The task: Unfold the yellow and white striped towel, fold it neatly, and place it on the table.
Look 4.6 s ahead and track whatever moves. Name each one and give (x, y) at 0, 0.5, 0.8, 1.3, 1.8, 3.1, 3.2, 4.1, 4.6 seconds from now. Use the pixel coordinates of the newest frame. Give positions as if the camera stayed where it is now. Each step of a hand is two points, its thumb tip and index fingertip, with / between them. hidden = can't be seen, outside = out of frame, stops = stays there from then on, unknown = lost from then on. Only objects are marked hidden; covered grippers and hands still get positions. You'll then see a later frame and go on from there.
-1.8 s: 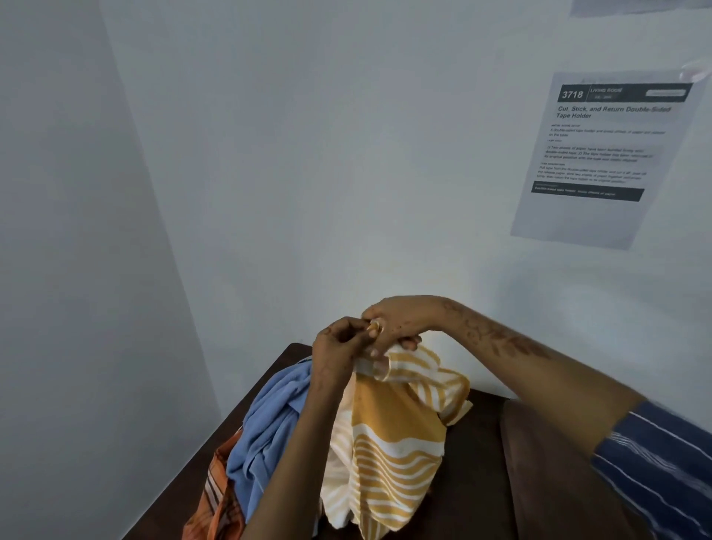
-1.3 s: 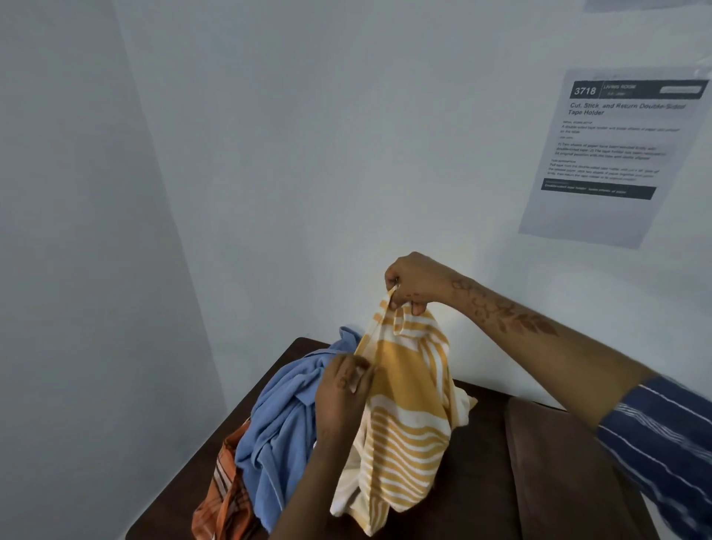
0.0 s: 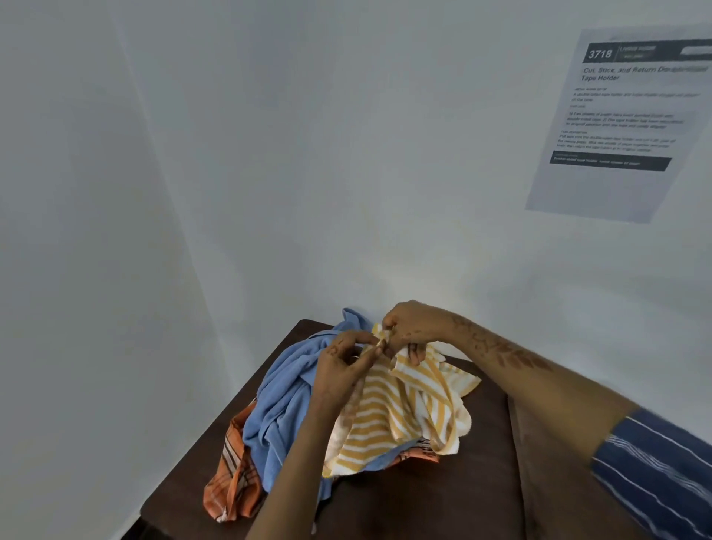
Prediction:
yellow and white striped towel: (400, 406) (412, 366) (414, 377) (424, 378) (403, 362) (404, 344) (405, 335) (454, 296) (456, 269)
left hand: (378, 348)/(377, 346) (336, 394)/(338, 390) (322, 402)/(326, 400) (315, 363)/(318, 357) (347, 330)/(340, 337) (402, 278)/(394, 264) (406, 296)/(394, 271) (446, 303)/(445, 307) (368, 226)/(374, 228)
right hand: (388, 353)/(397, 345) (420, 297)/(420, 295) (432, 317)/(434, 313) (462, 335)/(456, 333) (415, 262)/(412, 250) (412, 232)/(396, 230) (419, 213)/(402, 211) (464, 137)/(446, 131) (527, 83)/(511, 73)

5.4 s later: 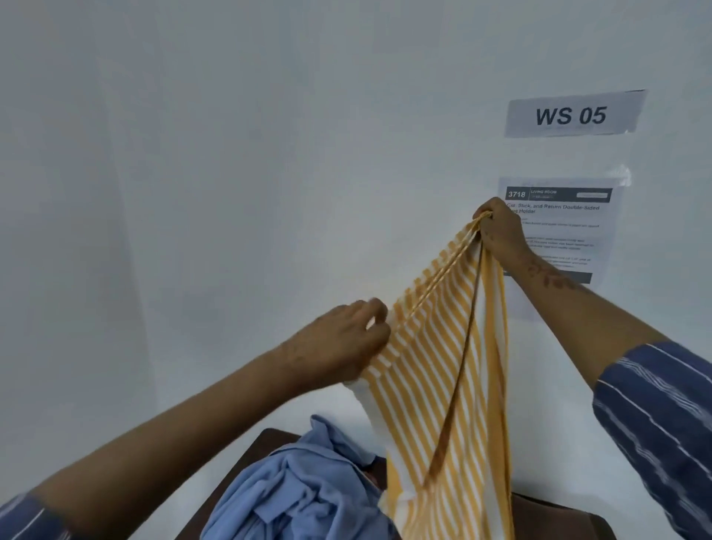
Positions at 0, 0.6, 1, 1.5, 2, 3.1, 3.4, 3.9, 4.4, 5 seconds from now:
yellow and white striped towel: (445, 401) (456, 421) (425, 397) (386, 394) (432, 355) (426, 367) (425, 371) (409, 387) (399, 388) (436, 392)
left hand: (368, 347)/(379, 334) (407, 411)/(382, 413) (298, 291)/(310, 288) (273, 259)/(281, 252) (361, 198)/(368, 192) (319, 204)/(323, 207) (320, 206)/(324, 208) (340, 212)/(342, 212) (325, 211)/(332, 212) (434, 226)/(425, 230)
right hand: (495, 223)/(478, 216) (487, 244)/(473, 237) (480, 240)/(469, 239) (454, 262)/(450, 256) (536, 204)/(537, 200) (521, 219)/(508, 219) (492, 221)/(483, 224) (485, 304)/(415, 276) (465, 288)/(402, 274) (441, 231)/(438, 227)

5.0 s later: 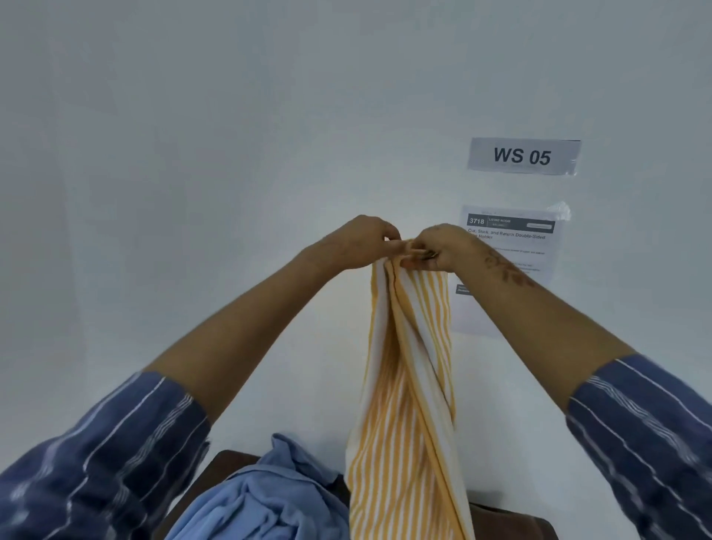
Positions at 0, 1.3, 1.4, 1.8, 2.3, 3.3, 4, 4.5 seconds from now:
yellow and white striped towel: (406, 406) (403, 401) (405, 404) (385, 432) (382, 432) (404, 426) (387, 419) (388, 419)
left hand: (408, 249)/(399, 252) (390, 233)/(381, 234) (386, 244)/(377, 244) (396, 269)/(389, 265) (386, 263)/(378, 262) (389, 248)/(381, 247) (396, 240)/(386, 241) (401, 250)/(391, 247)
right hand: (413, 253)/(410, 249) (440, 249)/(447, 244) (442, 244)/(444, 243) (384, 310)/(408, 275) (407, 333)/(399, 330) (478, 386)/(464, 375) (417, 494)/(407, 476) (383, 435)/(386, 424)

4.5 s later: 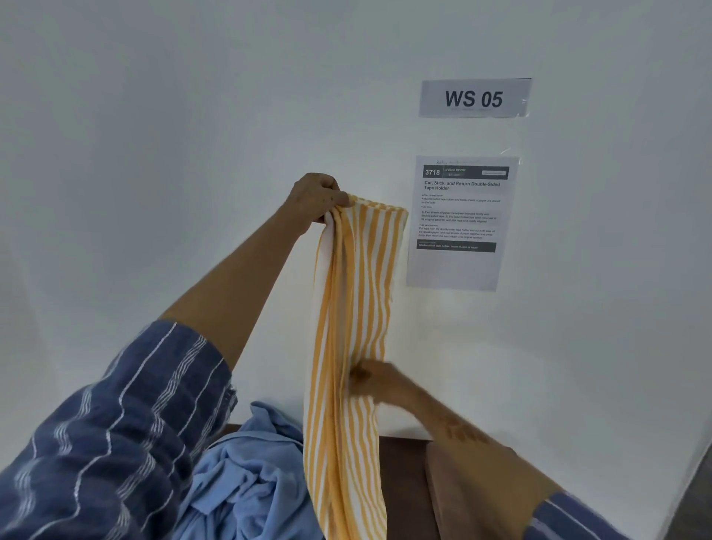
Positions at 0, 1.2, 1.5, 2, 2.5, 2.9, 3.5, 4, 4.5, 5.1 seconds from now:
yellow and white striped towel: (347, 373) (408, 332) (424, 337) (398, 346) (406, 366) (426, 386) (447, 385) (434, 375) (446, 387) (460, 416)
left hand: (349, 204)/(337, 202) (353, 176)/(348, 182) (362, 168)/(353, 171) (382, 176)/(376, 175) (411, 250)/(374, 218) (398, 348)/(387, 339) (408, 364)/(411, 358) (412, 365)/(407, 353) (430, 392)/(425, 378) (460, 410)/(454, 388)
right hand: (346, 389)/(350, 379) (403, 177)/(427, 180) (428, 173)/(446, 168) (438, 204)/(448, 184) (394, 206)/(409, 209) (403, 211)/(426, 218) (404, 202)/(414, 200) (411, 194)/(438, 201) (407, 198)/(430, 205) (409, 242)/(428, 250)

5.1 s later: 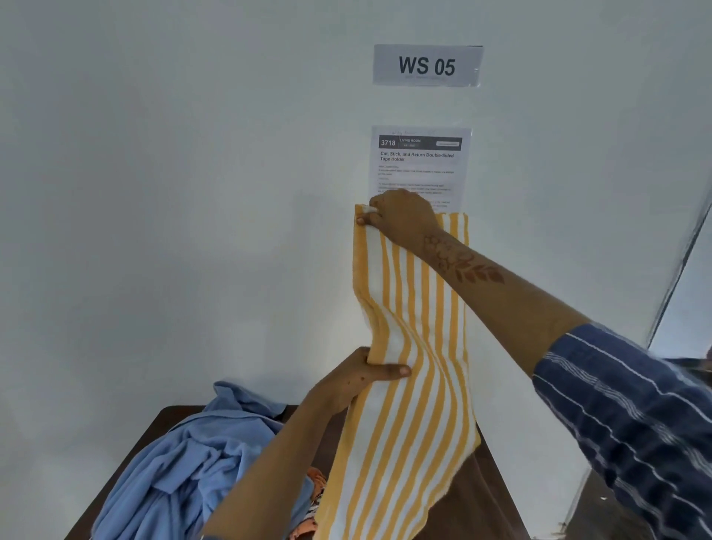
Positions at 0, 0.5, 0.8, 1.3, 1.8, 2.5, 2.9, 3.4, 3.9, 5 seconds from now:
yellow and white striped towel: (412, 379) (390, 431) (379, 426) (378, 486) (371, 458) (374, 449) (360, 372) (359, 514) outside outside
left hand: (410, 372)/(408, 354) (370, 337)/(366, 339) (360, 347)/(358, 345) (345, 389)/(339, 404) (340, 391)/(314, 370) (338, 378)/(335, 345) (321, 365)/(324, 338) outside outside outside/(380, 503)
right hand: (363, 213)/(381, 222) (428, 345)/(425, 378) (423, 355)/(411, 380) (419, 398)/(415, 390) (414, 409)/(406, 376) (408, 374)/(402, 352) (392, 348)/(390, 344) outside outside (386, 536)/(373, 516)

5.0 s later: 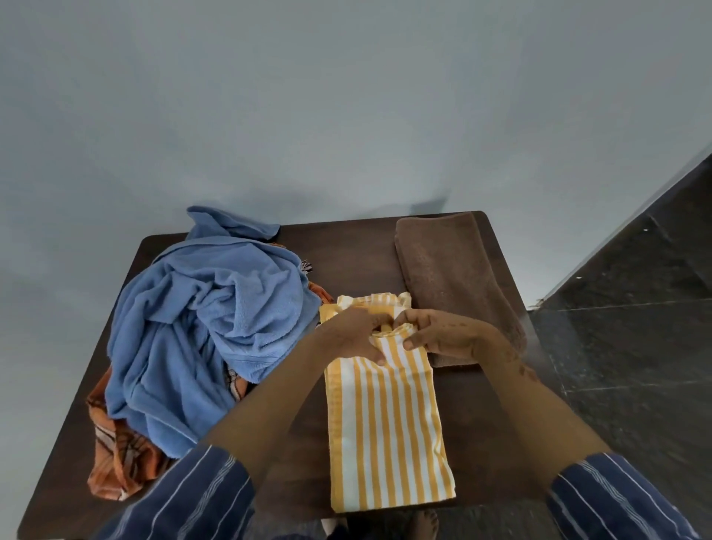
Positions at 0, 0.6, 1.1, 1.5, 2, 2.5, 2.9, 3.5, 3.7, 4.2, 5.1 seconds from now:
yellow and white striped towel: (386, 412) (386, 406) (392, 530) outside outside outside outside outside outside outside outside
left hand: (388, 358)/(393, 316) (400, 450)/(382, 418) (402, 503)/(382, 392) outside outside outside outside outside outside outside outside
right hand: (401, 347)/(387, 330) (416, 441)/(390, 419) (404, 465)/(387, 433) outside outside outside outside outside outside outside unknown

